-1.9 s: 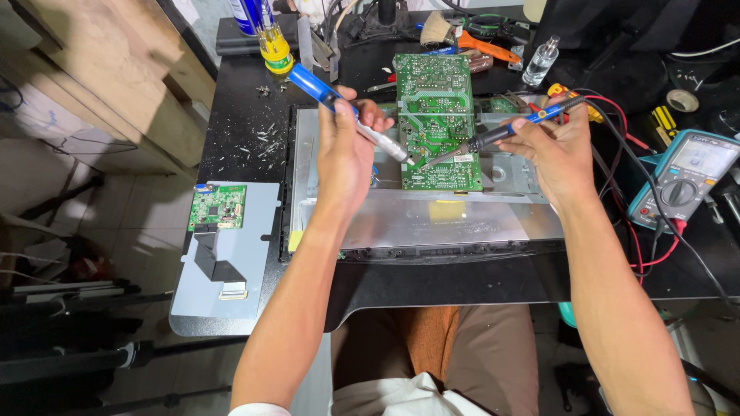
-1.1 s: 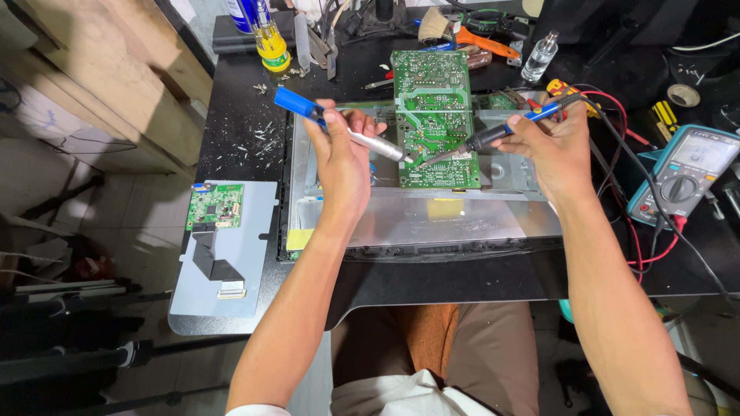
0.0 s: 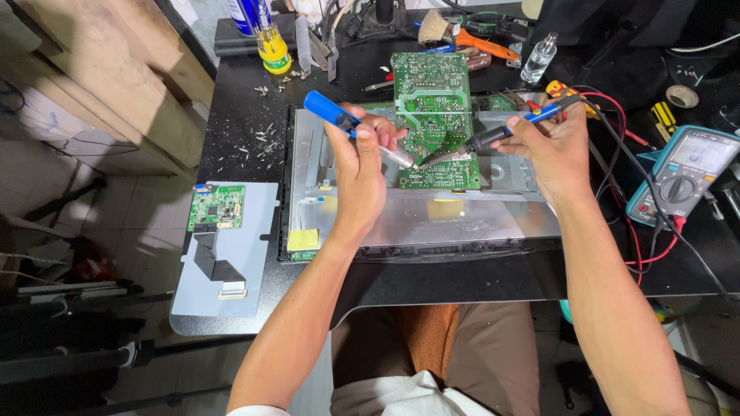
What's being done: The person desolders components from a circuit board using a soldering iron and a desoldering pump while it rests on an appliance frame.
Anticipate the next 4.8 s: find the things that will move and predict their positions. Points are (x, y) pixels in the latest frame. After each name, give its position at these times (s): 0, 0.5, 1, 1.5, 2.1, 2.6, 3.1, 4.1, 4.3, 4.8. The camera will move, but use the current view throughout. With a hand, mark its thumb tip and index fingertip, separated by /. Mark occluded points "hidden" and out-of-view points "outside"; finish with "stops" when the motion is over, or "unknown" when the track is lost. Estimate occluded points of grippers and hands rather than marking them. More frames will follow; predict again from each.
blue and silver desoldering pump: (358, 131) (372, 133) (346, 124) (244, 122) (203, 124) (271, 112) (345, 124) (354, 127) stops
blue and black soldering iron: (504, 131) (506, 131) (557, 104) (534, 110) (535, 110) (517, 131) (512, 139) stops
left hand: (365, 126)/(365, 112) (388, 133)/(387, 121) (311, 123)/(355, 109) (174, 124)/(249, 125) (203, 118)/(216, 116) (253, 104)/(251, 82) (334, 112)/(333, 95) (350, 116)/(348, 103) stops
right hand: (515, 121)/(545, 102) (520, 118)/(551, 105) (579, 99)/(613, 100) (552, 105)/(585, 95) (552, 109)/(583, 96) (534, 122)/(562, 104) (525, 131)/(553, 118) (526, 132)/(553, 121) stops

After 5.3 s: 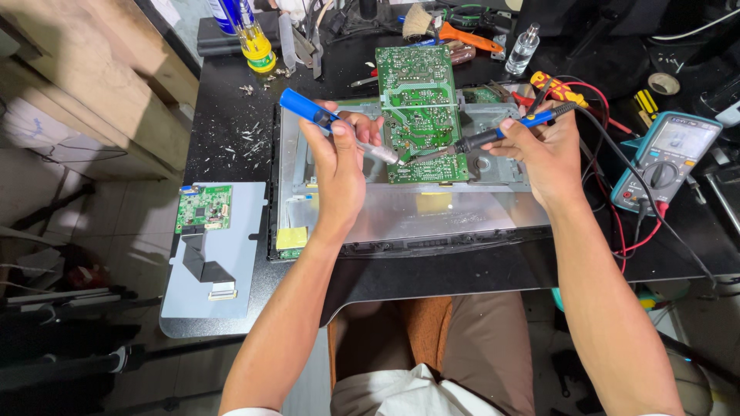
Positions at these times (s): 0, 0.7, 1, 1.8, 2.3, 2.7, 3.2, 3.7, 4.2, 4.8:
blue and silver desoldering pump: (341, 129) (350, 133) (369, 135) (230, 117) (196, 116) (198, 119) (336, 78) (391, 94) (386, 98) (390, 104)
blue and black soldering iron: (494, 134) (494, 134) (504, 128) (536, 111) (529, 110) (529, 114) (544, 112) (537, 124) (530, 128) (529, 130)
left hand: (340, 122)/(338, 106) (356, 127)/(352, 111) (390, 138)/(385, 128) (159, 124)/(234, 122) (187, 109)/(212, 111) (185, 108)/(198, 100) (334, 69)/(340, 45) (391, 83)/(391, 68) (382, 87)/(382, 77) (384, 91)/(387, 82)
right hand: (508, 123)/(535, 112) (508, 124)/(534, 113) (522, 114)/(550, 108) (556, 101)/(582, 107) (549, 110)/(579, 105) (551, 105)/(586, 98) (572, 100)/(590, 88) (567, 106)/(569, 95) (557, 111)/(578, 91) (554, 112)/(572, 96)

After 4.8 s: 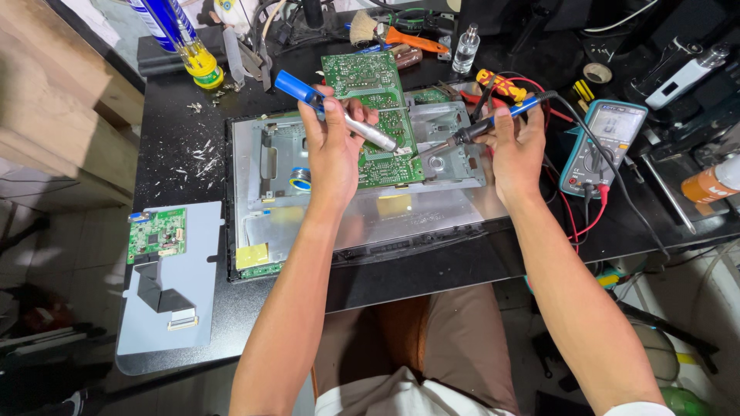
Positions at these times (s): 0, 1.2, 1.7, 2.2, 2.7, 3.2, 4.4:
blue and silver desoldering pump: (338, 113) (345, 113) (349, 114) (354, 114) (356, 114) (362, 115) (218, 119)
blue and black soldering iron: (481, 127) (481, 126) (482, 126) (482, 126) (482, 127) (482, 126) (507, 122)
left hand: (329, 101)/(333, 92) (337, 100)/(339, 92) (346, 103)/(347, 92) (355, 104)/(355, 93) (359, 106)/(360, 96) (371, 109)/(369, 99) (157, 109)/(219, 111)
right hand: (502, 108)/(518, 92) (502, 108)/(515, 93) (503, 105)/(518, 93) (502, 106)/(513, 97) (501, 107)/(513, 98) (502, 107)/(513, 97) (528, 111)/(554, 94)

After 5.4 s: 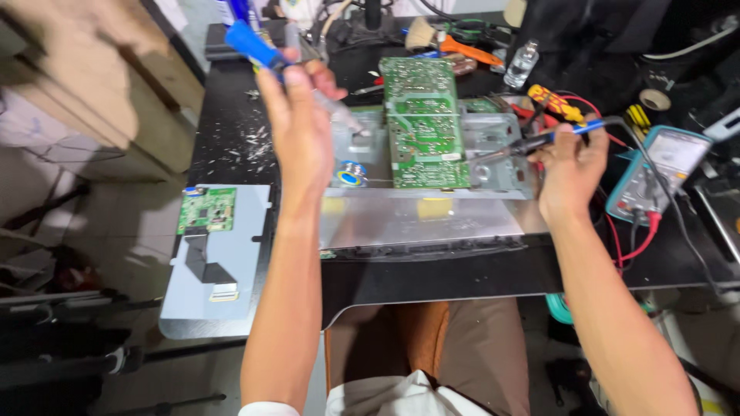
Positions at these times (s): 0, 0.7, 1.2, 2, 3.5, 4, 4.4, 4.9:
blue and silver desoldering pump: (295, 79) (395, 97) (412, 106) (427, 112) (286, 89) (197, 97) (273, 92) (406, 91)
blue and black soldering iron: (541, 141) (537, 143) (534, 143) (536, 144) (573, 138) (561, 135) (546, 144) (542, 147)
left hand: (293, 73)/(296, 53) (388, 82)/(393, 68) (414, 96)/(416, 83) (433, 103)/(434, 93) (233, 77)/(288, 80) (199, 95)/(217, 100) (263, 82)/(264, 70) (397, 78)/(408, 59)
right hand: (566, 127)/(583, 114) (562, 126)/(581, 115) (562, 127)/(581, 116) (562, 127)/(578, 117) (603, 130)/(640, 119) (589, 134)/(617, 121) (573, 132)/(596, 118) (568, 132)/(591, 119)

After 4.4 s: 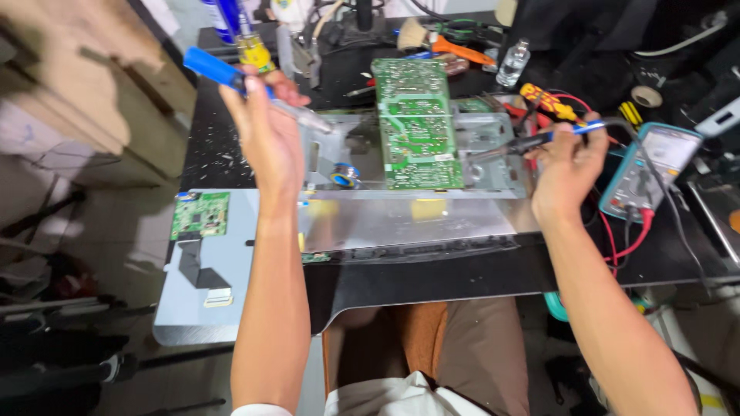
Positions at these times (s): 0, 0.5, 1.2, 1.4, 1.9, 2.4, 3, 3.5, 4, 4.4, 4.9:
blue and silver desoldering pump: (261, 92) (395, 88) (400, 99) (415, 105) (426, 108) (440, 108) (385, 90) (227, 104) (227, 95) (378, 80) (404, 100)
blue and black soldering iron: (538, 140) (533, 142) (531, 141) (530, 142) (531, 142) (531, 142) (556, 135) (550, 139) (540, 143) (529, 146) (530, 144)
left hand: (252, 83)/(252, 71) (385, 76)/(396, 57) (400, 87)/(405, 73) (416, 94)/(421, 82) (429, 98)/(434, 84) (448, 106)/(453, 95) (348, 81)/(391, 80) (189, 87)/(224, 94) (213, 83)/(229, 76) (381, 73)/(384, 55) (398, 84)/(407, 75)
right hand: (564, 127)/(587, 112) (559, 127)/(582, 113) (558, 126)/(576, 114) (559, 126)/(576, 115) (559, 125)/(577, 115) (559, 126)/(577, 116) (591, 125)/(621, 113) (581, 129)/(606, 118) (565, 131)/(585, 117) (558, 130)/(579, 118) (558, 128)/(577, 116)

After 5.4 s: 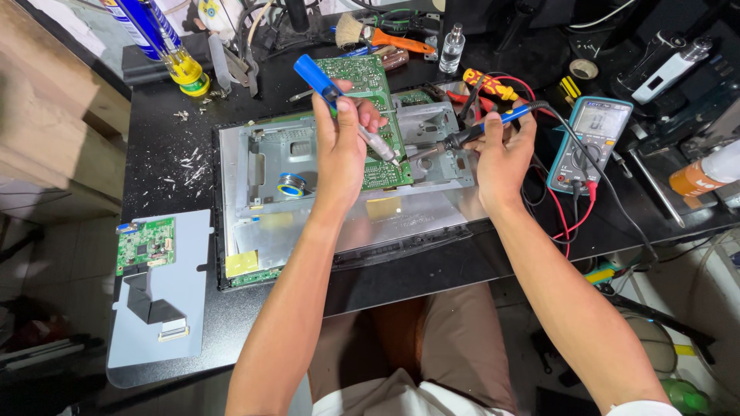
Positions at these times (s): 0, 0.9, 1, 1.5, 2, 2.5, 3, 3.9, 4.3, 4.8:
blue and silver desoldering pump: (347, 111) (369, 112) (371, 112) (378, 110) (219, 106) (114, 141) (140, 121) (270, 113) (303, 117) (325, 121)
blue and black soldering iron: (472, 132) (472, 132) (471, 133) (492, 126) (484, 130) (483, 128) (477, 131) stops
left hand: (344, 100)/(352, 87) (376, 107)/(381, 94) (380, 109)/(384, 95) (391, 111)/(396, 90) (158, 103)/(221, 96) (84, 127)/(126, 136) (118, 117)/(136, 101) (268, 107)/(270, 91) (300, 112)/(302, 95) (323, 116)/(324, 99)
right hand: (493, 114)/(509, 102) (494, 115)/(510, 102) (493, 116)/(511, 101) (519, 112)/(550, 96) (509, 113)/(534, 96) (505, 117)/(528, 100) (497, 115)/(517, 98) stops

